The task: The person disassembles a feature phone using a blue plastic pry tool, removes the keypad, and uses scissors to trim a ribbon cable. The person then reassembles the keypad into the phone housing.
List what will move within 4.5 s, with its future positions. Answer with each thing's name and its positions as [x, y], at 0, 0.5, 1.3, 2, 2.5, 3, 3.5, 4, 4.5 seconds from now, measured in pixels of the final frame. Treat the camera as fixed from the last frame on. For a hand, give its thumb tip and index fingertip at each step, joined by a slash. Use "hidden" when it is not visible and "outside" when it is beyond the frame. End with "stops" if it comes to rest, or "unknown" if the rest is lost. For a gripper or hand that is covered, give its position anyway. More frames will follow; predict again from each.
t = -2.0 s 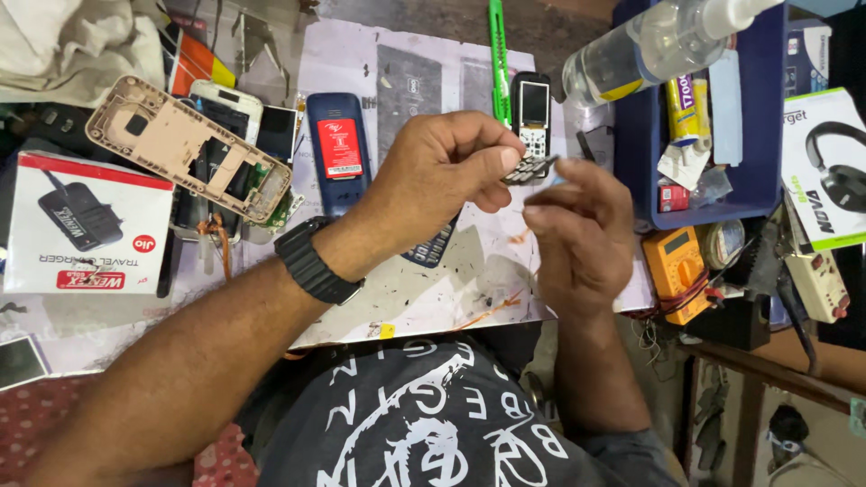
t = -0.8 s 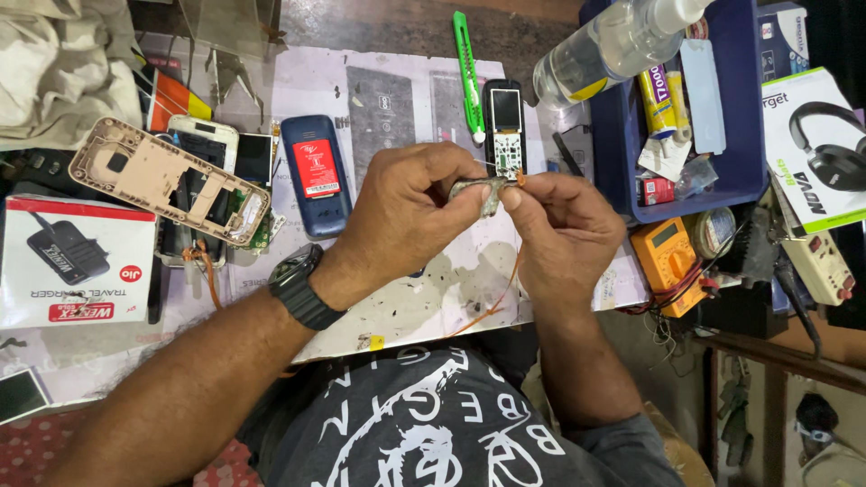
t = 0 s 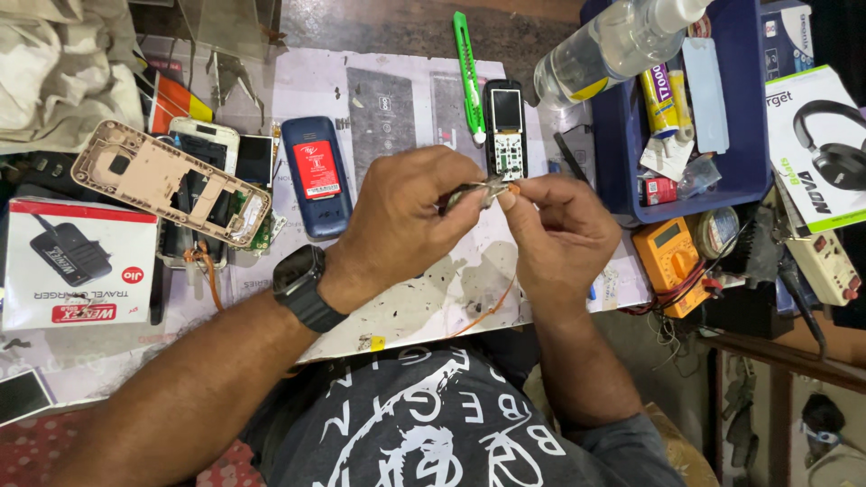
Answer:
black rubber phone keypad with white keys: [474, 193] [503, 200] [502, 209] [494, 200] [495, 203] [488, 194] [427, 145] [426, 130] [467, 173]
thin orange wire strip: [510, 288] [496, 288] [502, 295] [507, 348] hidden hidden hidden hidden hidden
left hand: [484, 193]/[477, 185] [485, 225]/[487, 208] [480, 234]/[494, 228] [470, 227]/[493, 226] [475, 222]/[492, 225] [472, 203]/[475, 192] [438, 148]/[435, 142] [442, 134]/[448, 113] [463, 193]/[476, 172]
right hand: [510, 196]/[525, 187] [511, 224]/[529, 197] [528, 243]/[558, 216] [507, 333]/[505, 327] [485, 366]/[482, 357] [559, 300]/[570, 289] [571, 262]/[585, 249] [509, 269]/[516, 255] [488, 267]/[495, 255]

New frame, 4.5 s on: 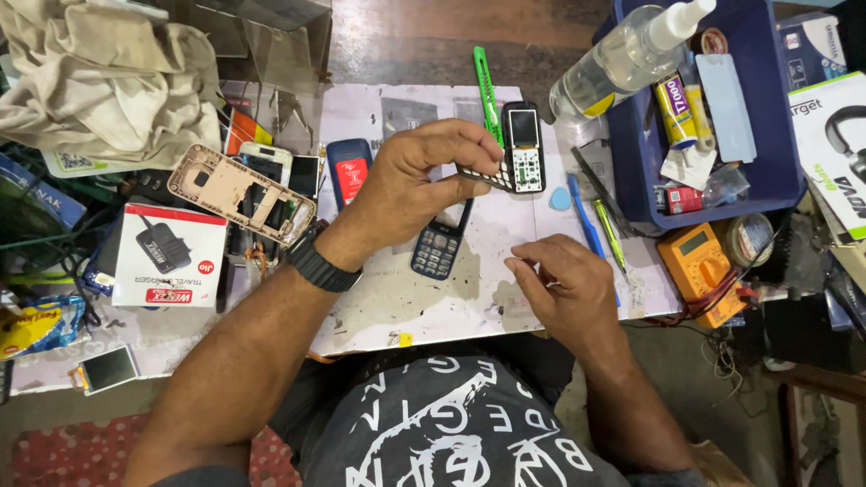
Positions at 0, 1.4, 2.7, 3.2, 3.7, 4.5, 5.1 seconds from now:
black rubber phone keypad with white keys: [487, 174] [450, 141] [506, 91] [477, 70] [442, 44] [516, 141] [513, 117]
pink-handled scissors: hidden hidden hidden hidden hidden [607, 187] [596, 221]
left hand: [485, 192]/[494, 173] [465, 140]/[460, 119] [504, 94]/[505, 71] [525, 108]/[508, 64] [456, 42]/[457, 38] [522, 156]/[535, 136] [495, 131]/[531, 111]
right hand: [511, 263]/[517, 252] [452, 286]/[452, 275] [63, 316]/[55, 308] unknown

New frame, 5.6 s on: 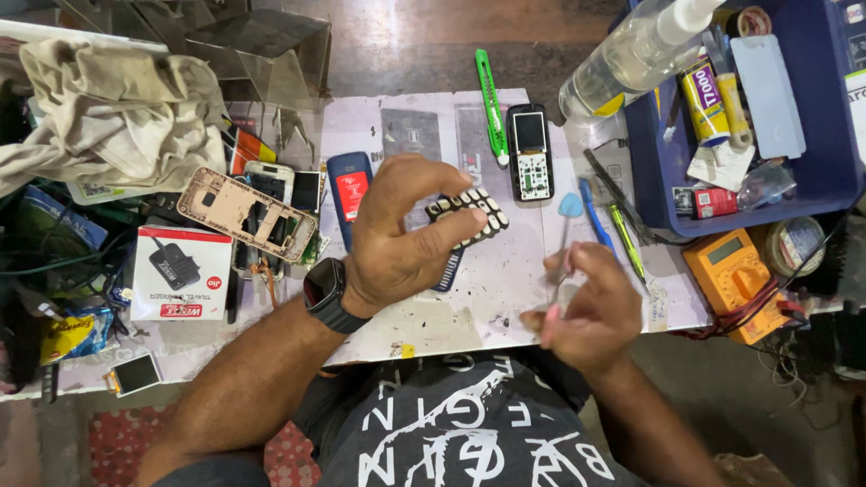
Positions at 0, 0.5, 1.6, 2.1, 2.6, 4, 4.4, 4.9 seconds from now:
black rubber phone keypad with white keys: [470, 215] [496, 245] [510, 261] [513, 251] [515, 252] [502, 255] [499, 245] [499, 237]
pink-handled scissors: [560, 277] [585, 213] [551, 216] [553, 216] [575, 242] [526, 276] stops
left hand: [471, 225]/[481, 219] [492, 258]/[487, 266] [515, 288]/[532, 237] [521, 272]/[521, 231] [519, 271]/[521, 233] [478, 250]/[499, 242] [480, 245]/[496, 236] [498, 245]/[497, 235]
right hand: [519, 302]/[572, 248] [527, 273]/[558, 208] [525, 273]/[544, 216] [520, 261]/[544, 210] [530, 301]/[564, 241] [503, 294]/[551, 268] [502, 297]/[544, 273] [499, 295]/[539, 272]

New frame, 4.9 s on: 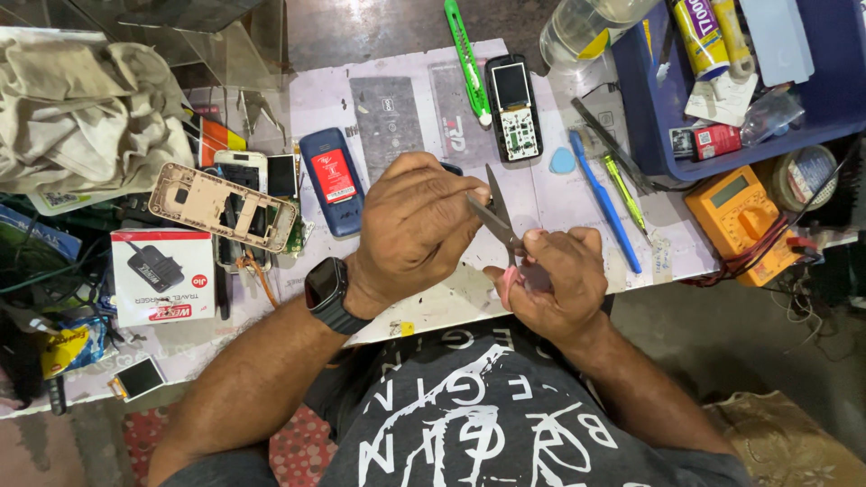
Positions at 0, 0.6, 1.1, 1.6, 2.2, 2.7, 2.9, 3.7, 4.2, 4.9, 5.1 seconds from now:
black rubber phone keypad with white keys: [483, 204] [479, 199] [478, 200] [482, 205] [467, 182] [463, 175] [465, 184] [472, 193] [471, 190] [469, 194] [464, 189]
pink-handled scissors: [514, 245] [513, 240] [512, 242] [515, 239] [571, 246] [565, 245] [567, 248] [567, 248] [565, 251] [585, 246] [572, 254]
left hand: [483, 213]/[479, 202] [487, 213]/[478, 203] [484, 213]/[478, 206] [482, 210]/[482, 198] [488, 203]/[464, 158] [464, 178]/[455, 135] [468, 185]/[462, 145] [474, 193]/[472, 156] [471, 190]/[470, 155] [472, 189]/[476, 161] [463, 185]/[469, 154]
right hand: [495, 265]/[532, 237] [491, 268]/[529, 234] [492, 268]/[529, 237] [503, 265]/[540, 235] [540, 283]/[586, 236] [551, 282]/[583, 238] [556, 283]/[585, 241] [564, 280]/[587, 239] [563, 289]/[590, 247] [576, 279]/[599, 239] [570, 287]/[589, 245]

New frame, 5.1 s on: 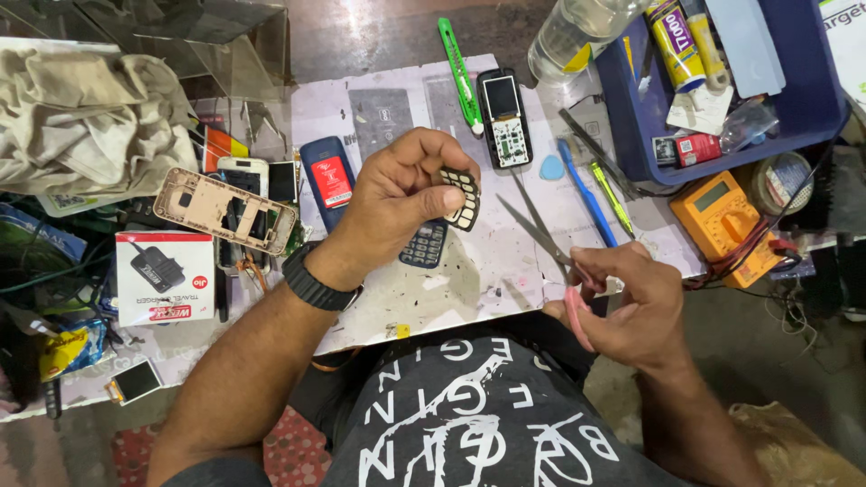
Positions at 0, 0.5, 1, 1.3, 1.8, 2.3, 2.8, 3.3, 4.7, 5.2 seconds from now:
black rubber phone keypad with white keys: [459, 199] [457, 202] [464, 197] [473, 204] [475, 203] [474, 204] [471, 205] [475, 210] [485, 233] [481, 252]
pink-handled scissors: [563, 261] [555, 263] [550, 210] [538, 185] [552, 196] [550, 199] [550, 193] [540, 245] [523, 251] [519, 257]
left hand: [458, 194]/[463, 166] [455, 197]/[453, 162] [468, 209]/[460, 181] [477, 219]/[479, 182] [491, 222]/[489, 184] [490, 221]/[490, 189] [486, 217]/[485, 196] [485, 221]/[479, 200] [461, 238]/[487, 226] [484, 250]/[489, 245]
right hand: [562, 293]/[578, 252] [544, 294]/[567, 252] [525, 268]/[556, 221] [498, 232]/[542, 185] [502, 221]/[550, 185] [495, 220]/[550, 194] [499, 223]/[551, 185] [525, 271]/[561, 234] [518, 277]/[542, 235] [520, 275]/[539, 232]

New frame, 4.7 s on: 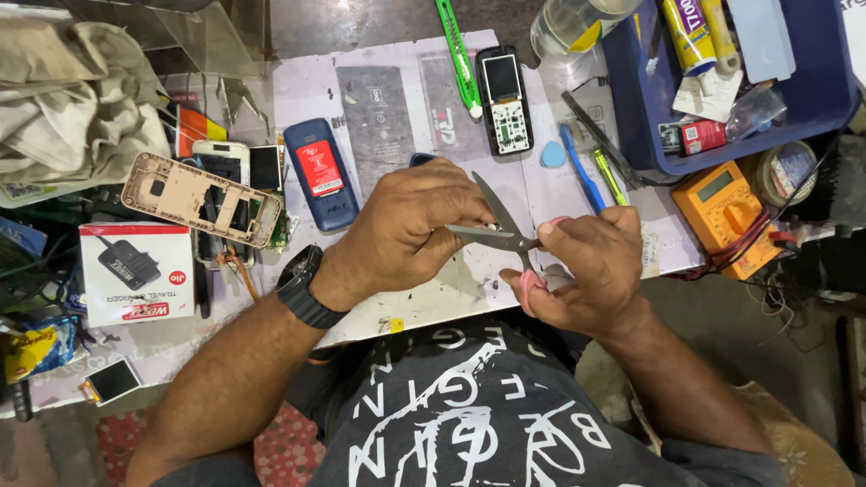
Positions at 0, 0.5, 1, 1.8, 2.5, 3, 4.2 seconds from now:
black rubber phone keypad with white keys: [484, 226] [478, 245] [475, 245] [473, 248] [470, 254] [461, 262] [471, 238]
pink-handled scissors: [522, 243] [517, 250] [515, 249] [517, 251] [517, 249] [514, 255] [566, 220]
left hand: [458, 230]/[487, 219] [482, 244]/[487, 237] [480, 243]/[489, 235] [480, 243]/[488, 235] [479, 241]/[488, 238] [480, 251]/[485, 253] [472, 253]/[489, 220]
right hand: [515, 270]/[545, 228] [517, 267]/[541, 224] [519, 269]/[538, 227] [526, 269]/[540, 229] [517, 261]/[540, 227] [513, 266]/[533, 231] [531, 279]/[556, 221]

